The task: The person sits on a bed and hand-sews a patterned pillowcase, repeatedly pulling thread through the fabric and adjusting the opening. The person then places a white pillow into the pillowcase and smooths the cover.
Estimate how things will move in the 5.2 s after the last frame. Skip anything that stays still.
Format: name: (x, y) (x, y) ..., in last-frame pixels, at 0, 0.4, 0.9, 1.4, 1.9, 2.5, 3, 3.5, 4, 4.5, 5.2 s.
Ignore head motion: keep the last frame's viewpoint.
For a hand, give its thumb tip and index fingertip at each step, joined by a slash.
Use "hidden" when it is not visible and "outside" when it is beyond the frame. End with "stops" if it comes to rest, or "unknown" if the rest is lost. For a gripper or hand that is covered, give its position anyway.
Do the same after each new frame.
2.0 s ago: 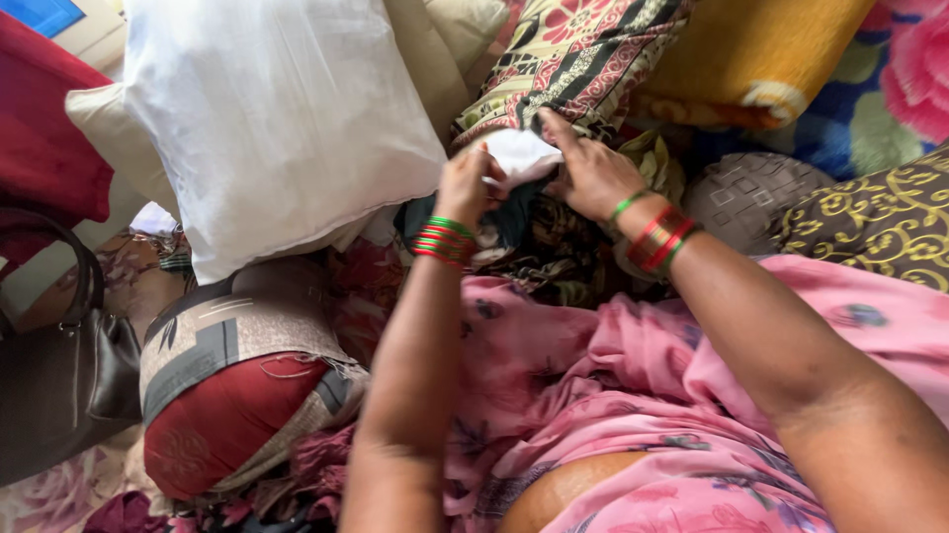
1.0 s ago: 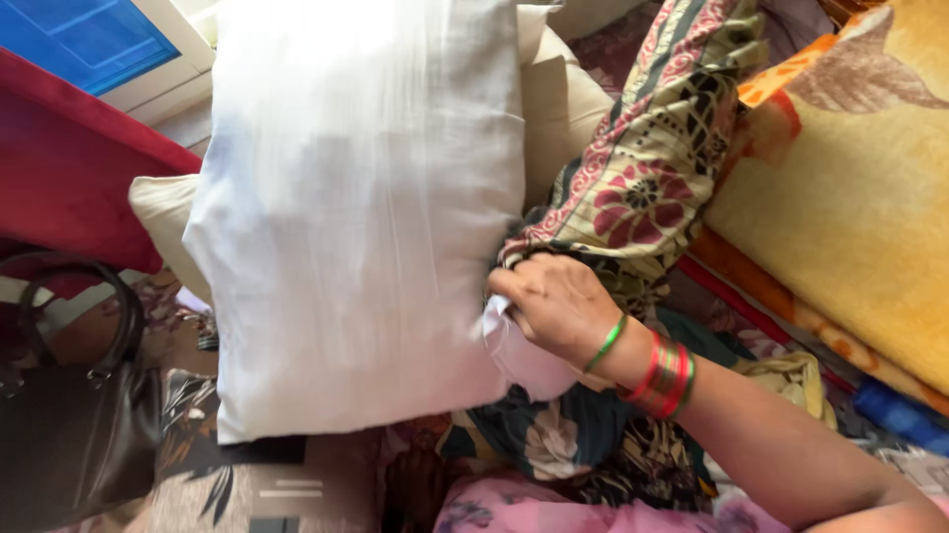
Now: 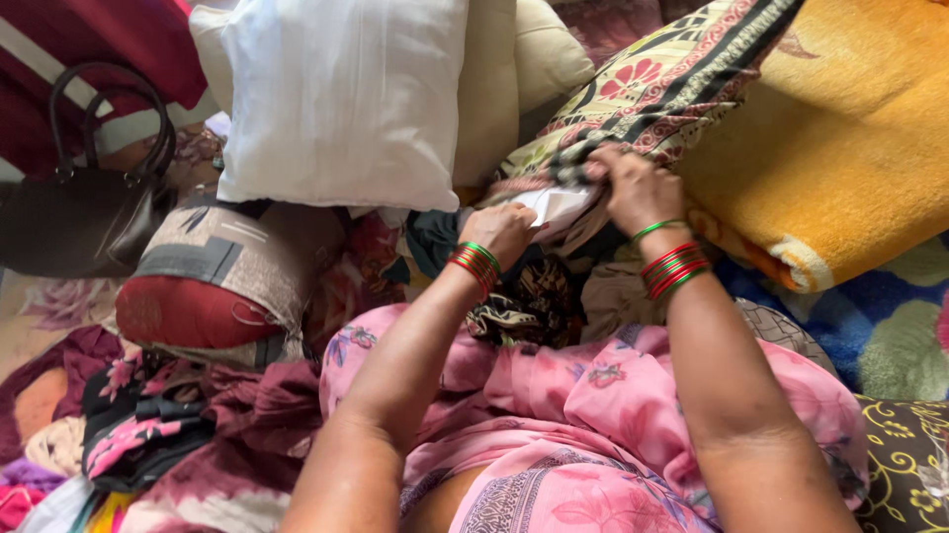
floral patterned pillowcase: (652, 96) (646, 105) (656, 151) (641, 134) (643, 115) (713, 50) (718, 40) (713, 78) (725, 102) (688, 158) (676, 138)
white pillow: (560, 210) (565, 226) (560, 302) (534, 296) (558, 258) (634, 202) (578, 210) (568, 266) (548, 240) (412, 193) (408, 200)
left hand: (535, 225)/(525, 228) (528, 260)/(510, 252) (491, 230)/(485, 224) (476, 204)/(474, 212) (548, 205)/(522, 169) (623, 319)/(637, 307) (519, 218)/(504, 200) (641, 216)/(628, 181) (641, 202)/(667, 187) (379, 184)/(360, 153) (509, 185)/(487, 120)
right hand: (622, 177)/(595, 154) (659, 190)/(654, 175) (570, 247)/(568, 223) (520, 230)/(529, 173) (528, 188)/(516, 153) (713, 77)/(706, 64) (680, 89)/(674, 86) (642, 95)/(683, 55) (787, 60)/(794, 61) (883, 62)/(926, 47) (585, 200)/(609, 132)

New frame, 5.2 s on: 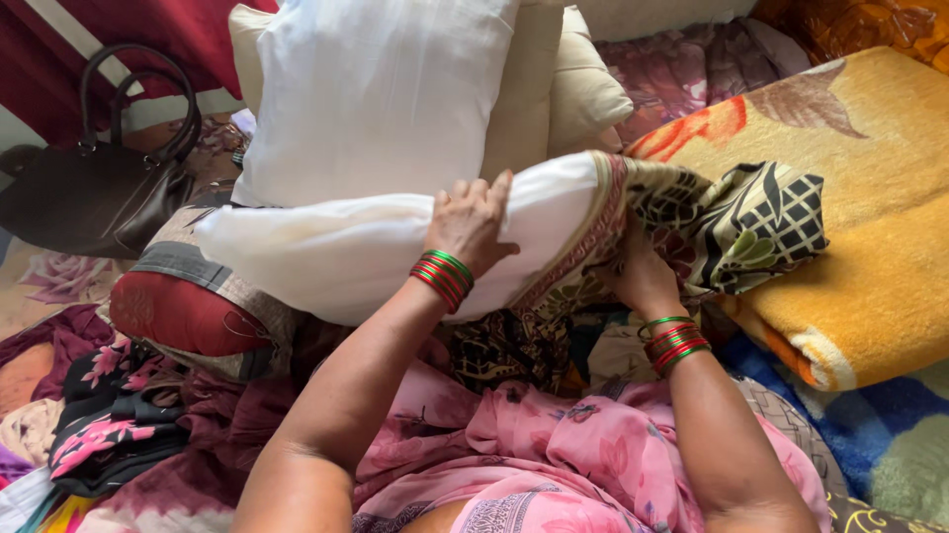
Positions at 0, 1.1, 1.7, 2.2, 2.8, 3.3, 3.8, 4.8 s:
floral patterned pillowcase: (704, 230) (682, 238) (515, 225) (545, 254) (558, 191) (579, 158) (561, 203) (626, 181)
white pillow: (408, 249) (327, 192) (321, 202) stops
bundle of yellow, teal and beige clothes: (541, 348) (541, 348) (541, 348) (565, 327) (582, 286) (593, 274) (574, 227) (574, 227)
left hand: (517, 251)/(506, 181) (454, 208)/(461, 169) (463, 216)/(452, 207) (486, 296)/(475, 303) (536, 251)/(552, 245) (555, 204)/(543, 194) (508, 306)/(504, 307) (572, 318)/(572, 316)
right hand: (597, 272)/(634, 207) (597, 251)/(589, 241) (624, 263)/(642, 239) (594, 339)/(603, 300) (622, 246)/(615, 228) (641, 293)/(651, 254) (579, 331)/(575, 313) (706, 180)/(689, 181)

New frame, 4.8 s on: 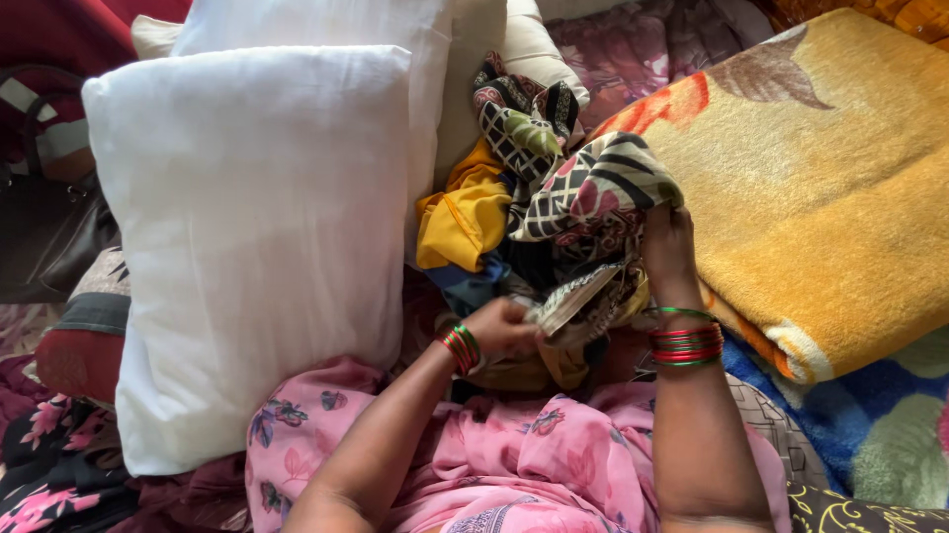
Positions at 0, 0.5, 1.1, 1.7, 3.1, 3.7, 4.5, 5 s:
floral patterned pillowcase: (578, 192) (561, 193) (544, 220) (534, 216) (537, 275) (554, 256) (519, 257) (533, 263)
left hand: (538, 336)/(538, 331) (564, 256)/(554, 218) (523, 229)/(552, 213) (523, 263)/(532, 243) (505, 217)/(527, 195) (535, 248)/(456, 188) (466, 222)/(496, 210) (443, 192)/(426, 178)
right hand: (658, 193)/(642, 190) (614, 211)/(614, 192) (569, 276)/(561, 229) (536, 339)/(527, 353) (557, 284)/(544, 273) (594, 214)/(595, 237) (570, 242)/(597, 200) (621, 215)/(600, 216)

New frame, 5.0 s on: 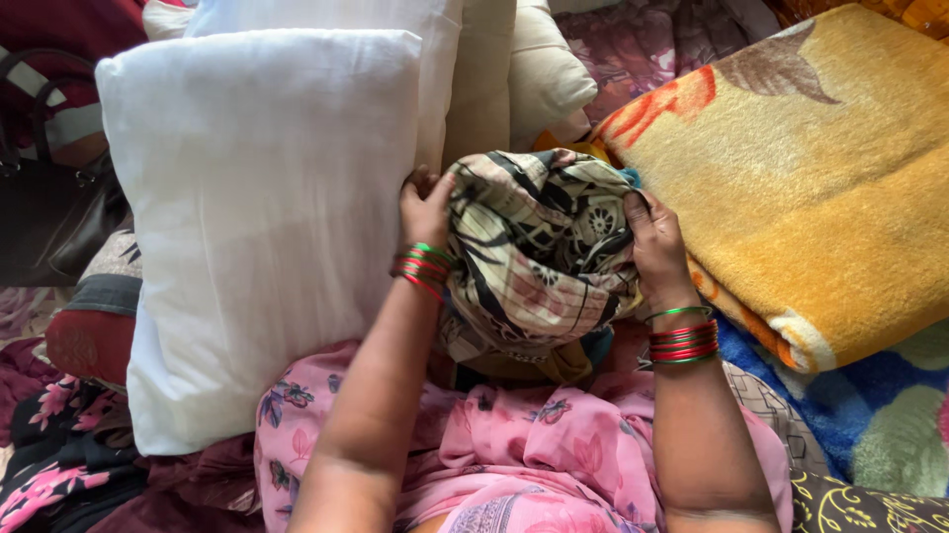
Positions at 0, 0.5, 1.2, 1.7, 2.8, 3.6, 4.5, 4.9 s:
floral patterned pillowcase: (541, 244) (554, 247) (528, 269) (520, 227) (517, 234) (540, 235) (526, 250) (530, 259)
left hand: (452, 173)/(436, 158) (532, 255)/(553, 232) (518, 243)/(514, 238) (433, 168)/(446, 154) (486, 257)/(482, 253) (568, 294)/(577, 279) (515, 200)/(513, 214) (542, 219)/(525, 215)
right hand: (631, 196)/(610, 197) (638, 188)/(616, 195) (557, 229)/(565, 223) (558, 257)/(583, 199) (606, 249)/(599, 243) (651, 186)/(632, 177) (551, 245)/(570, 223) (571, 231)/(572, 230)

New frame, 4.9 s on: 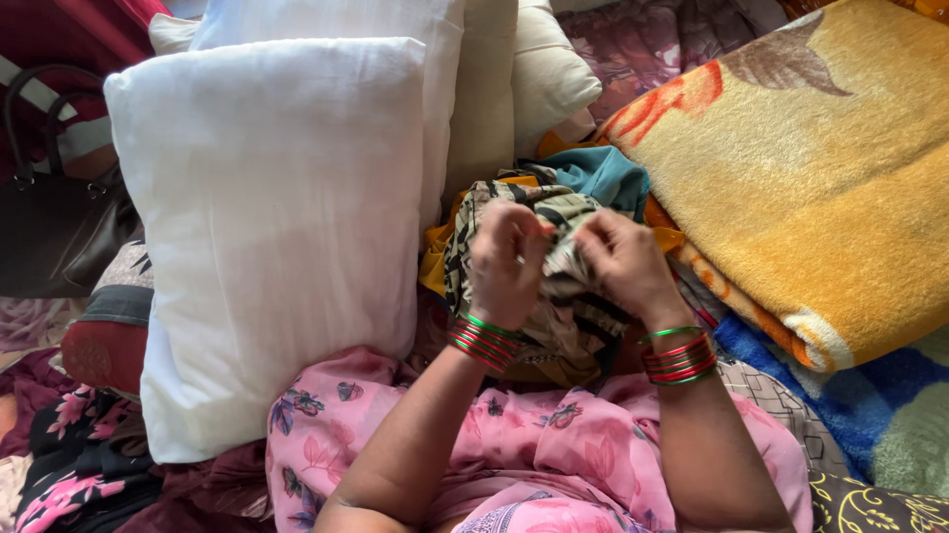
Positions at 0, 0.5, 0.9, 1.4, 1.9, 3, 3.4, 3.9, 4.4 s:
left hand: (553, 226)/(535, 223) (535, 251)/(532, 245) (521, 237)/(523, 228) (558, 291)/(566, 276) (566, 277)/(558, 245) (545, 261)/(525, 240) (526, 231)/(526, 216) (537, 248)/(533, 239) (558, 266)/(557, 250)
right hand: (582, 236)/(582, 235) (573, 267)/(573, 241) (582, 228)/(587, 229) (591, 221)/(572, 234) (612, 210)/(578, 209) (567, 252)/(576, 245) (569, 253)/(568, 246) (592, 257)/(585, 253) (600, 254)/(592, 253)

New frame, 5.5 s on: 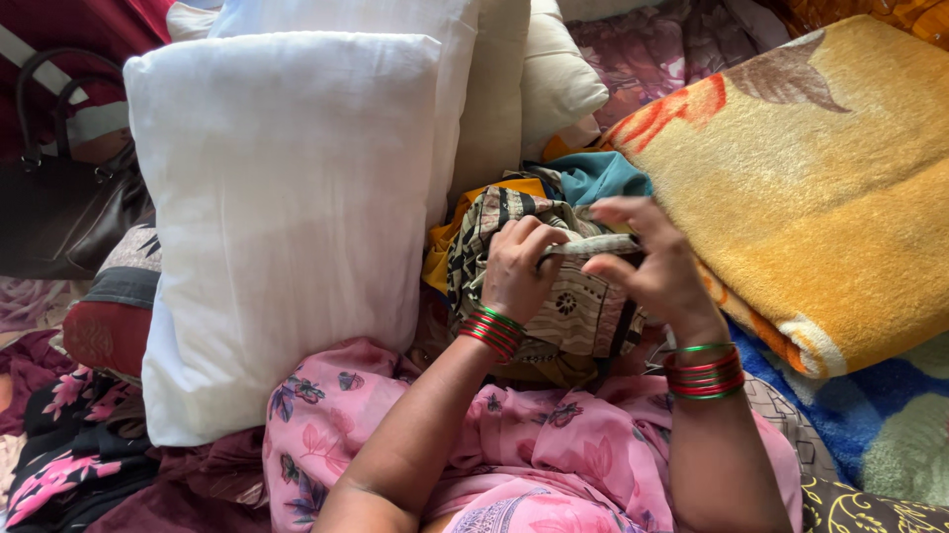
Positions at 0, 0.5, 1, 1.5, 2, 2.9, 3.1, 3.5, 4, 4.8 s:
floral patterned pillowcase: (556, 274) (590, 267) (555, 275) (554, 273) (556, 272) (544, 271) (540, 269) (543, 264) (546, 270) (553, 267)
left hand: (561, 256)/(561, 242) (520, 259)/(511, 247) (544, 256)/(534, 239) (531, 254)/(541, 236) (544, 253)/(540, 241) (546, 287)/(543, 273) (538, 262)/(545, 263) (507, 228)/(540, 230) (522, 239)/(544, 236) (570, 271)/(566, 260)
right hand: (591, 252)/(605, 214) (715, 226)/(713, 215) (588, 243)/(587, 240) (600, 237)/(589, 241) (621, 252)/(602, 239) (558, 256)/(562, 249) (573, 237)/(582, 231) (574, 271)/(569, 253) (588, 240)/(597, 240) (606, 220)/(601, 224)

